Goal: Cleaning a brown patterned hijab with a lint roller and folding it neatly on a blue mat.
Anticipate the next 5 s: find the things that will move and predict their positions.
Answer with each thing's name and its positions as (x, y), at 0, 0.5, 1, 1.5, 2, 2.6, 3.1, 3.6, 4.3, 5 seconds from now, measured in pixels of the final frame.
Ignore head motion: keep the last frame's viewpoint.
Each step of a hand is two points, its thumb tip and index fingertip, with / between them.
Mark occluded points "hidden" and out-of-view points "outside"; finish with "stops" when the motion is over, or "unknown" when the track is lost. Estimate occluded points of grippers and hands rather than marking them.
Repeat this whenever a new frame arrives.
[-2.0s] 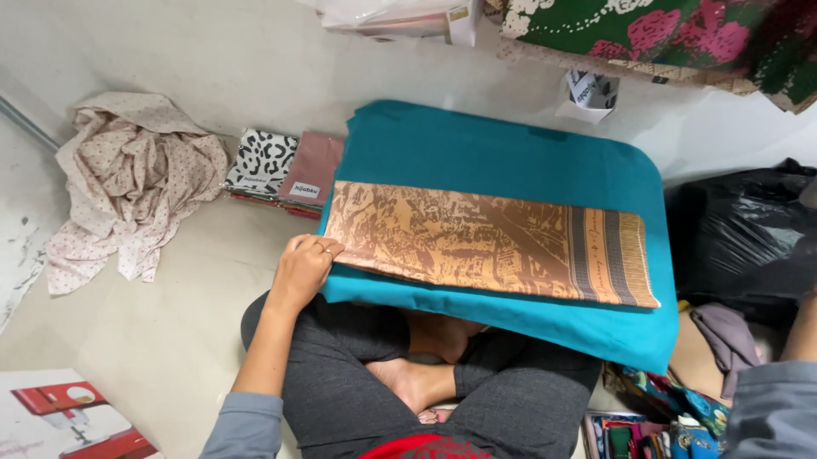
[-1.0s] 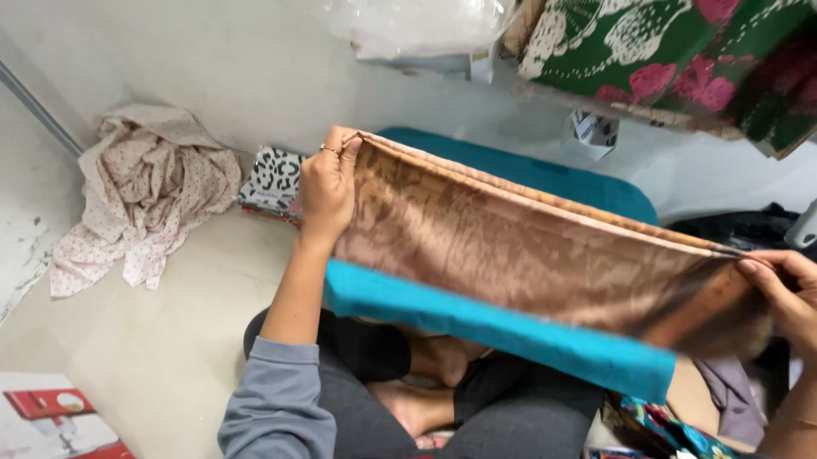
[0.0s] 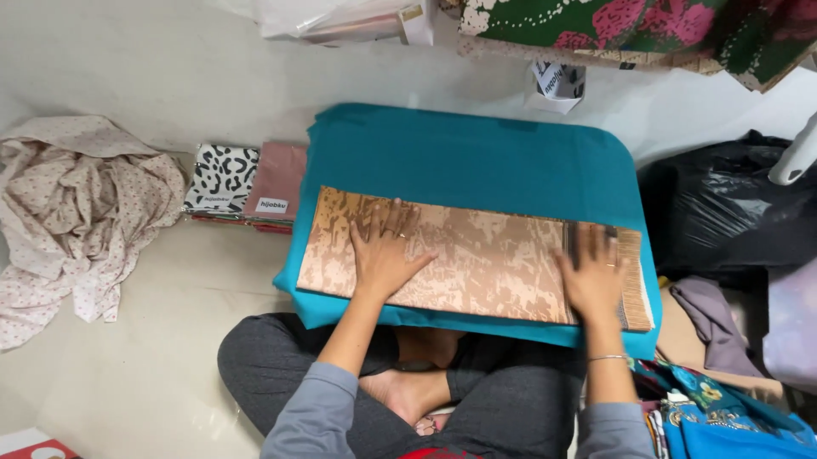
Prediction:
white lint roller: (800, 150) (800, 150) (800, 150) (800, 150) (800, 150) (800, 150) (788, 123) (639, 119) (330, 214) (355, 226)
left hand: (435, 255)/(417, 210) (419, 236)/(422, 217) (413, 234)/(415, 218) (338, 223)/(333, 213) (329, 208)/(317, 199) (374, 232)/(362, 209) (362, 230)/(347, 200) (360, 228)/(346, 202) (338, 221)/(324, 188) (364, 229)/(352, 200)
right hand: (546, 248)/(573, 231) (505, 240)/(500, 218) (491, 241)/(490, 225) (554, 244)/(558, 236) (594, 238)/(597, 217) (528, 262)/(543, 253) (787, 105)/(768, 128) (697, 188)/(689, 191) (386, 245)/(373, 214) (409, 255)/(410, 222)

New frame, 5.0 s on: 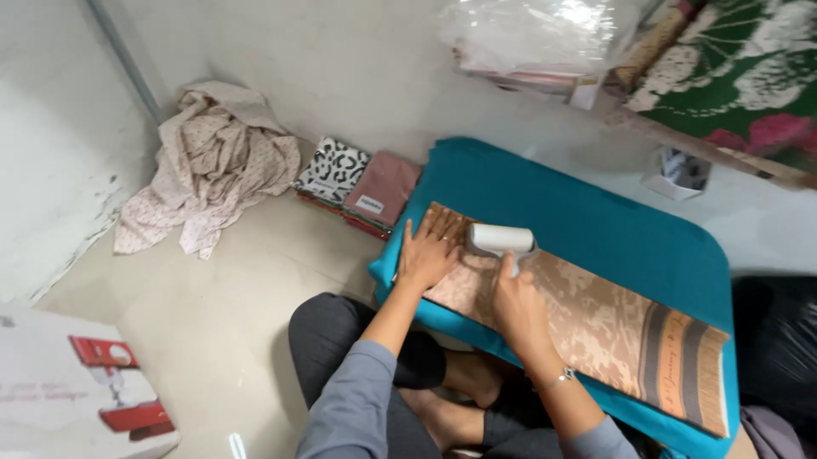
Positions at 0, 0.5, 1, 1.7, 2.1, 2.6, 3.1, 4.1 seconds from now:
white lint roller: (503, 242) (546, 275) (625, 315) (721, 338) (520, 282) (539, 317) (586, 299) (711, 385)
right hand: (504, 285)/(514, 256) (546, 316)/(557, 286) (616, 356)/(628, 330) (699, 368)/(719, 360) (570, 330)/(553, 295) (591, 366)/(566, 329) (612, 349)/(603, 320) (686, 423)/(707, 400)

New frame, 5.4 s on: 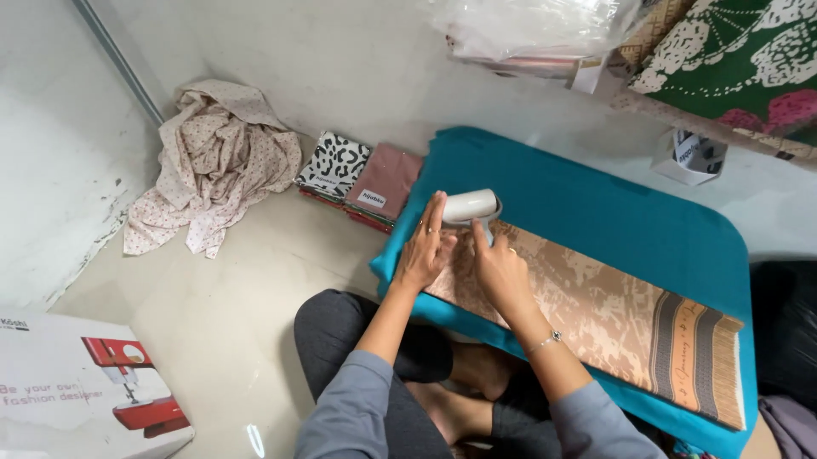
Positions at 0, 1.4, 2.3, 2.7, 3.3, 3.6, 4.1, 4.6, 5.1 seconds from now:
white lint roller: (470, 210) (631, 284) (726, 324) (718, 362) (571, 273) (524, 271) (536, 269) (522, 267) (498, 227)
left hand: (454, 237)/(445, 195) (470, 247)/(468, 214) (472, 249)/(471, 216) (469, 250)/(465, 216) (471, 244)/(469, 211) (474, 245)/(468, 215) (536, 229)/(530, 184) (490, 230)/(484, 208) (456, 237)/(447, 211)
right hand: (479, 250)/(478, 223) (627, 328)/(631, 297) (702, 361)/(719, 344) (696, 409)/(722, 384) (601, 334)/(601, 297) (549, 326)/(547, 291) (544, 327)/(544, 291) (541, 318)/(541, 285) (522, 264)/(518, 239)

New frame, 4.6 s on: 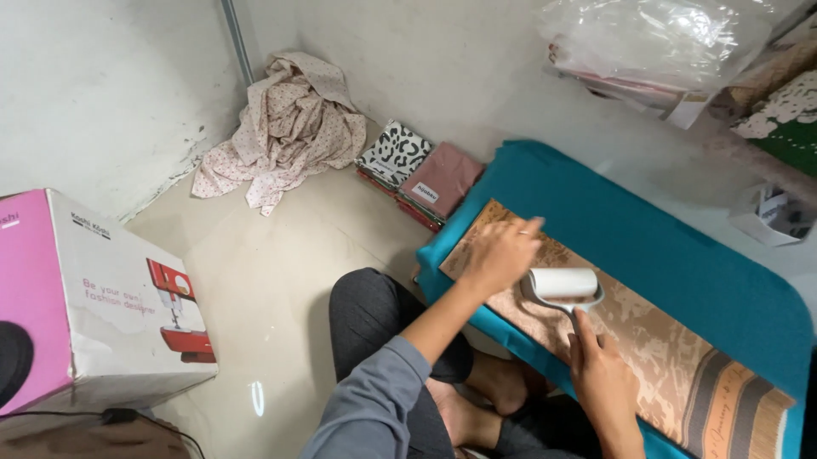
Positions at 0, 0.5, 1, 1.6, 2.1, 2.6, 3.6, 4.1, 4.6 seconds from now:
white lint roller: (563, 287) (546, 241) (506, 218) (534, 281) (567, 330) (632, 327) (787, 443) outside outside
left hand: (539, 242)/(537, 219) (500, 243)/(496, 216) (501, 258)/(491, 211) (498, 257)/(499, 229) (501, 272)/(501, 234) stops
right hand: (572, 342)/(579, 308) (563, 283)/(565, 257) (506, 261)/(514, 233) (542, 332)/(549, 294) (572, 388)/(587, 345) (626, 379)/(638, 348) outside outside outside

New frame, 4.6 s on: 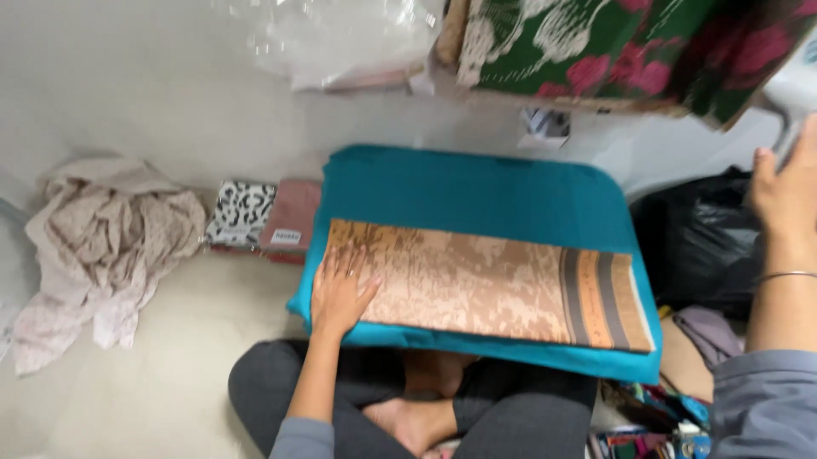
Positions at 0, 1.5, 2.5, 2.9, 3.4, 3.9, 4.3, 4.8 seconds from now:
brown patterned hijab: (483, 284) (400, 271) (399, 269) (401, 271) (398, 274) (408, 272) (399, 272) (401, 275)
left hand: (377, 282)/(360, 249) (439, 242)/(459, 227) (355, 257)/(354, 225) (358, 262)/(350, 219) (362, 269)/(348, 224) (356, 264)/(343, 228) (398, 268)/(371, 235) (397, 259)/(369, 226)
right hand: (766, 151)/(800, 126) (460, 280)/(447, 260) (424, 316)/(417, 258) (468, 319)/(464, 283) (427, 265)/(424, 235) (403, 269)/(410, 240) (404, 268)/(411, 239) (442, 301)/(471, 260)

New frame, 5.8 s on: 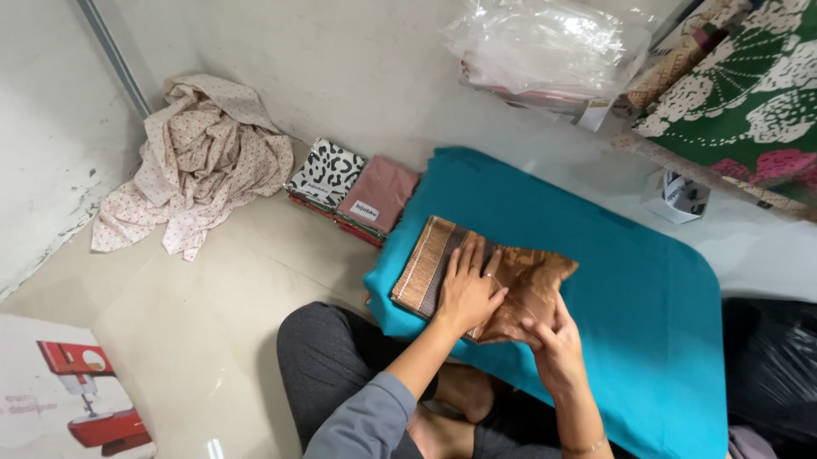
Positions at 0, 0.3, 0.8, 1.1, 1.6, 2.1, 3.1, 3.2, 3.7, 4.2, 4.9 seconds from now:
brown patterned hijab: (483, 283) (457, 271) (449, 284) (449, 266) (449, 263) (532, 276) (585, 312) (584, 312) (586, 318) (587, 320) (573, 318)
left hand: (504, 288)/(496, 247) (454, 233)/(475, 234) (435, 264)/(432, 241) (430, 248)/(423, 228) (436, 255)/(411, 243) (524, 308)/(520, 288) (532, 326)/(554, 311) (533, 320)/(551, 307) (533, 320)/(539, 312) (562, 326)/(556, 311) (572, 313)/(575, 276)
right hand: (527, 324)/(539, 281) (456, 297)/(478, 243) (453, 310)/(478, 262) (455, 326)/(476, 280) (444, 329)/(458, 288) (516, 320)/(554, 262) (603, 362)/(611, 338) (608, 360)/(615, 345) (614, 372)/(626, 367) (612, 365)/(619, 362) (579, 310)/(607, 293)

